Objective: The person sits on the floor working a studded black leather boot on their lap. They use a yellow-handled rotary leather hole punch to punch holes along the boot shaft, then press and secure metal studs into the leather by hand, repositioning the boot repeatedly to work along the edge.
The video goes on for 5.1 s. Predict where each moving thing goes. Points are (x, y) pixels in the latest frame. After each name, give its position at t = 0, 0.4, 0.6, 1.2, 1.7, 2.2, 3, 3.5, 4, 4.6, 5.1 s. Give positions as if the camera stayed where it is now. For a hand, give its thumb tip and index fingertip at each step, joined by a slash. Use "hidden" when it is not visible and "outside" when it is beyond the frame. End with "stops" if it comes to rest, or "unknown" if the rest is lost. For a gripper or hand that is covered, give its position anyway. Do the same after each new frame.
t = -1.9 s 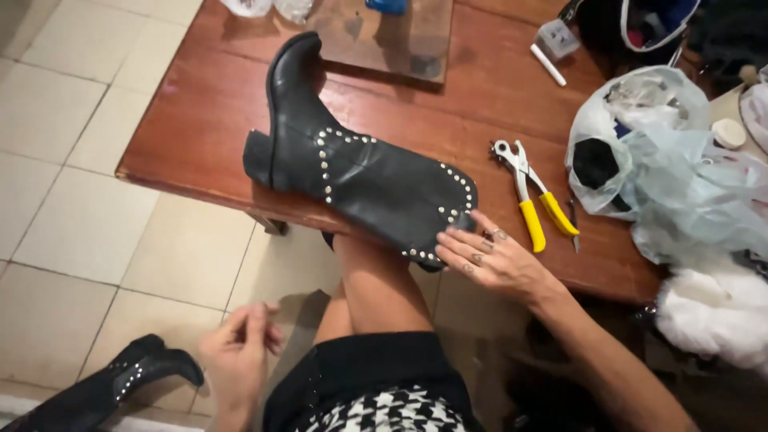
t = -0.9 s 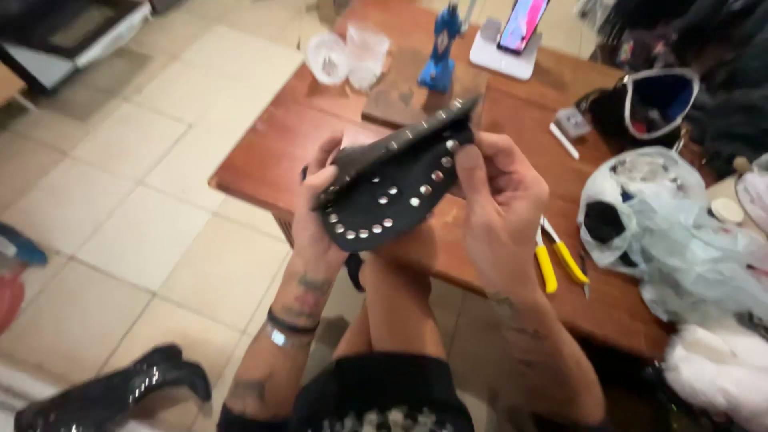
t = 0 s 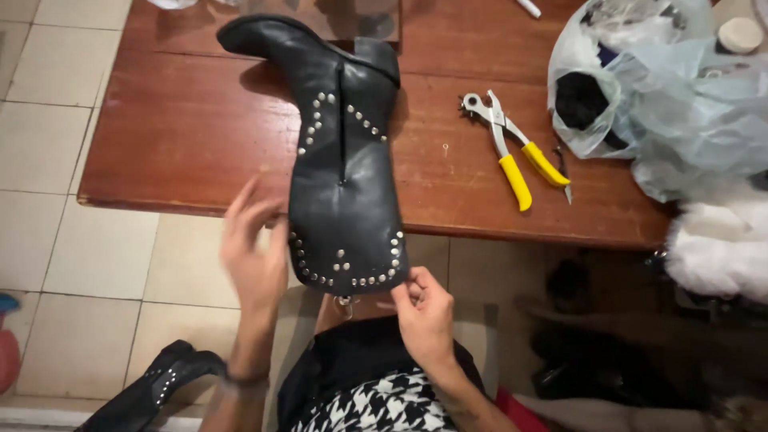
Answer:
black studded leather boot: (341, 150) (355, 148) (345, 151) (338, 159) (364, 155) (368, 154) (362, 141) (361, 139) (351, 140) (341, 154) (345, 171)
yellow-handled rotary hole punch: (506, 142) (506, 142) (506, 142) (506, 142) (506, 142) (506, 142) (435, 304) (427, 272) (417, 265) (398, 294) (380, 320)
left hand: (285, 219)/(280, 207) (355, 301)/(357, 287) (335, 273)/(343, 259) (403, 254)/(380, 245) (371, 235)/(391, 230) (368, 228)/(395, 219) (380, 214)/(406, 207) (381, 214)/(417, 206) (378, 222)/(410, 222) (382, 224)/(391, 236) (384, 243)/(381, 251)
right hand: (397, 276)/(393, 273) (396, 265)/(393, 266) (392, 271)/(394, 279) (388, 294)/(381, 281) (458, 260)/(475, 247) (514, 186)/(570, 142) (443, 347)/(431, 321) (417, 301)/(417, 288) (416, 285)/(413, 286) (398, 312)/(402, 290) (385, 338)/(378, 327)

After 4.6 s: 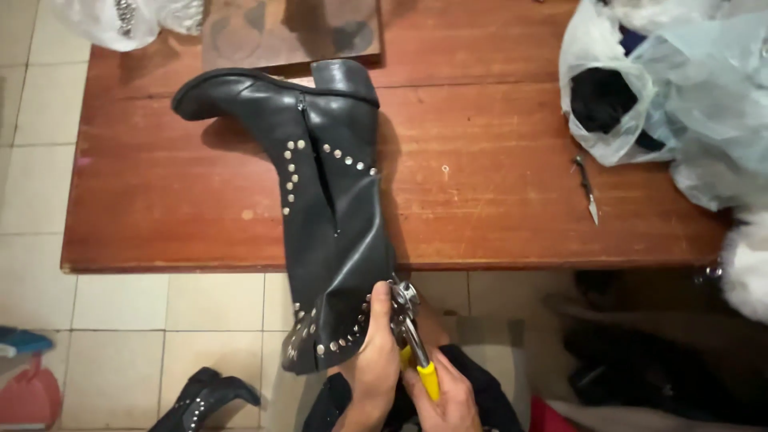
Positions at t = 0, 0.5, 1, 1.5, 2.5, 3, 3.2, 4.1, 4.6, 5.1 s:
black studded leather boot: (330, 202) (345, 212) (322, 221) (326, 220) (334, 221) (339, 217) (342, 223) (321, 214) (291, 182) (287, 193)
yellow-handled rotary hole punch: (413, 338) (399, 359) (381, 367) (386, 359) (391, 365) (402, 363) (408, 363) (402, 357) (437, 300) (442, 298)
left hand: (382, 285)/(395, 293) (389, 299)/(387, 304) (370, 322)/(381, 345) (367, 324)/(377, 325) (367, 312)/(370, 306) (376, 314)/(386, 331) (381, 315)/(384, 313) (363, 311)/(366, 302) (358, 268)/(387, 272) (364, 273)/(391, 277)
right hand: (412, 370)/(415, 343) (404, 389)/(395, 373) (385, 401)/(377, 402) (397, 394)/(398, 369) (402, 398)/(389, 386) (398, 406)/(391, 377) (404, 406)/(400, 384) (405, 391)/(400, 369) (432, 363)/(420, 334) (425, 357)/(422, 321)

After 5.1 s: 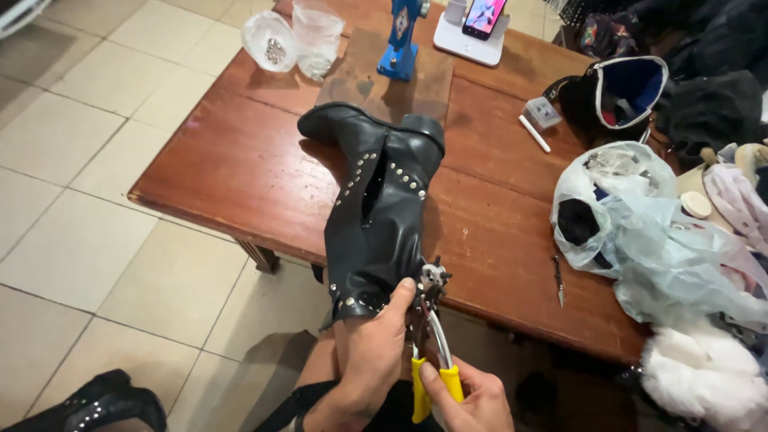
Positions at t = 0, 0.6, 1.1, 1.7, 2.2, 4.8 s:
black studded leather boot: (374, 210) (375, 217) (378, 217) (381, 218) (393, 222) hidden
yellow-handled rotary hole punch: (433, 341) (432, 349) (432, 353) (432, 354) (430, 359) (525, 236)
blue hand press on wooden base: (395, 72) (395, 72) (395, 72) (395, 72) (395, 72) (384, 46)
left hand: (407, 285)/(423, 295) (404, 289)/(423, 307) (405, 291)/(426, 308) (409, 296)/(423, 311) (419, 301)/(429, 321) unknown
right hand: (426, 372)/(424, 347) (418, 371)/(415, 358) (420, 374)/(416, 360) (410, 371)/(415, 375) (413, 369)/(416, 385) (374, 52)/(393, 50)

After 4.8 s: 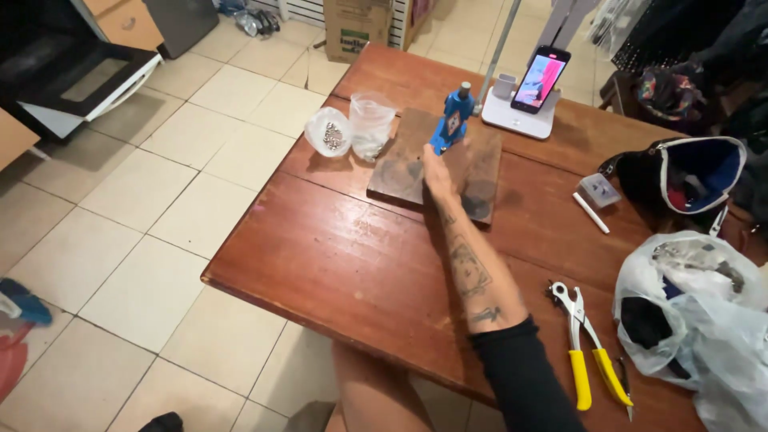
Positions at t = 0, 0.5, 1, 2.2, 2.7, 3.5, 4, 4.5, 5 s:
black studded leather boot: hidden hidden outside (339, 411) (312, 395) outside outside (362, 418) (358, 392)
blue hand press on wooden base: (445, 144) (466, 185) (455, 233) (456, 207) (482, 211) stops
small clear plastic bag of studs: (371, 126) (371, 126) (371, 126) (371, 126) (371, 126) (371, 126) (371, 126) (383, 141) (390, 136)
right hand: (433, 144)/(452, 139) (456, 185)/(470, 190) (430, 236)/(454, 234) (454, 199)/(445, 208) (463, 266)/(440, 270) outside (410, 357)/(390, 351) (377, 93)/(379, 101) (381, 128)/(385, 130)

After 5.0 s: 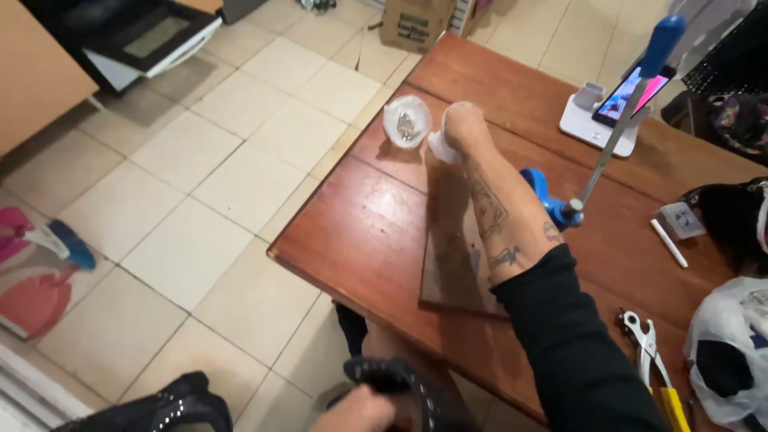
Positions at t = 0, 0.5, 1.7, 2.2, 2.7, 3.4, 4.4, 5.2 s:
black studded leather boot: (402, 394) (421, 394) (411, 394) (407, 402) (414, 413) outside outside outside
small clear plastic bag of studs: (449, 139) (451, 155) (460, 163) (372, 195) (385, 198) (385, 198) hidden hidden
left hand: outside outside outside outside outside/(437, 414) outside outside outside
right hand: (442, 131)/(446, 134) (443, 154)/(449, 152) (450, 162)/(461, 161) (364, 197)/(374, 197) (443, 212)/(441, 201) outside outside outside

